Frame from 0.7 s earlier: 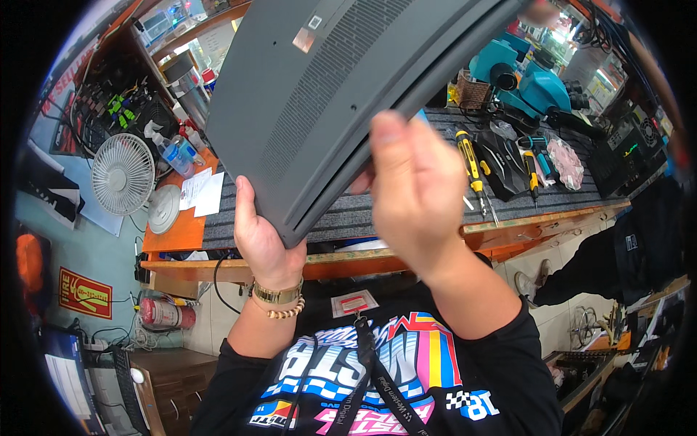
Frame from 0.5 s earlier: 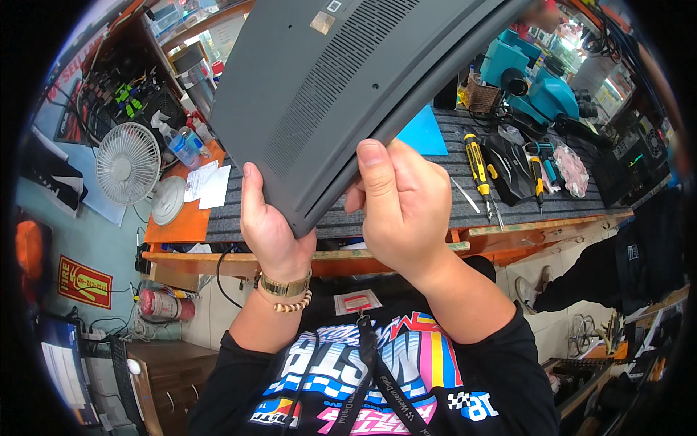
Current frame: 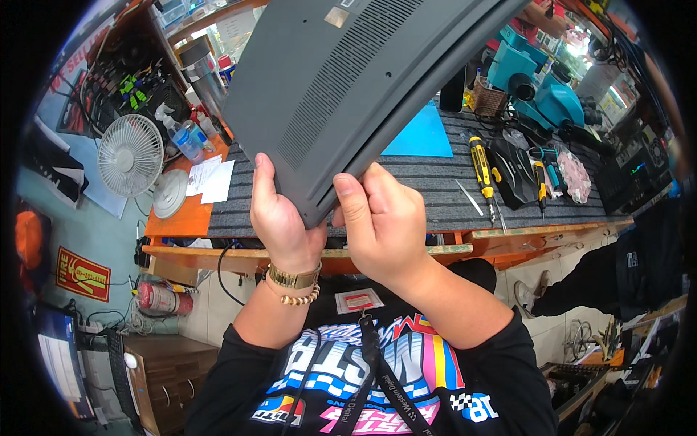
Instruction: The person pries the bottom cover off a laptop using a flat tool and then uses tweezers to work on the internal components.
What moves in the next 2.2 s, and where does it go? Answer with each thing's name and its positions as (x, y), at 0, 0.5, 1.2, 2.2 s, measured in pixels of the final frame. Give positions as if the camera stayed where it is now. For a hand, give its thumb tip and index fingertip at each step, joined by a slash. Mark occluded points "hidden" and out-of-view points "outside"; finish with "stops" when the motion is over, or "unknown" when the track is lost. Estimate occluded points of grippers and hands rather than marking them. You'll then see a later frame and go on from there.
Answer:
dark gray laptop: (357, 68) (339, 65) (332, 69) (359, 110)
left hand: (257, 156)/(288, 135) (258, 150)/(296, 135) (258, 147)/(289, 131) (234, 168)/(256, 152)
right hand: (335, 183)/(337, 175) (313, 205)/(336, 214) (334, 143)/(345, 162) (519, 87)/(475, 97)

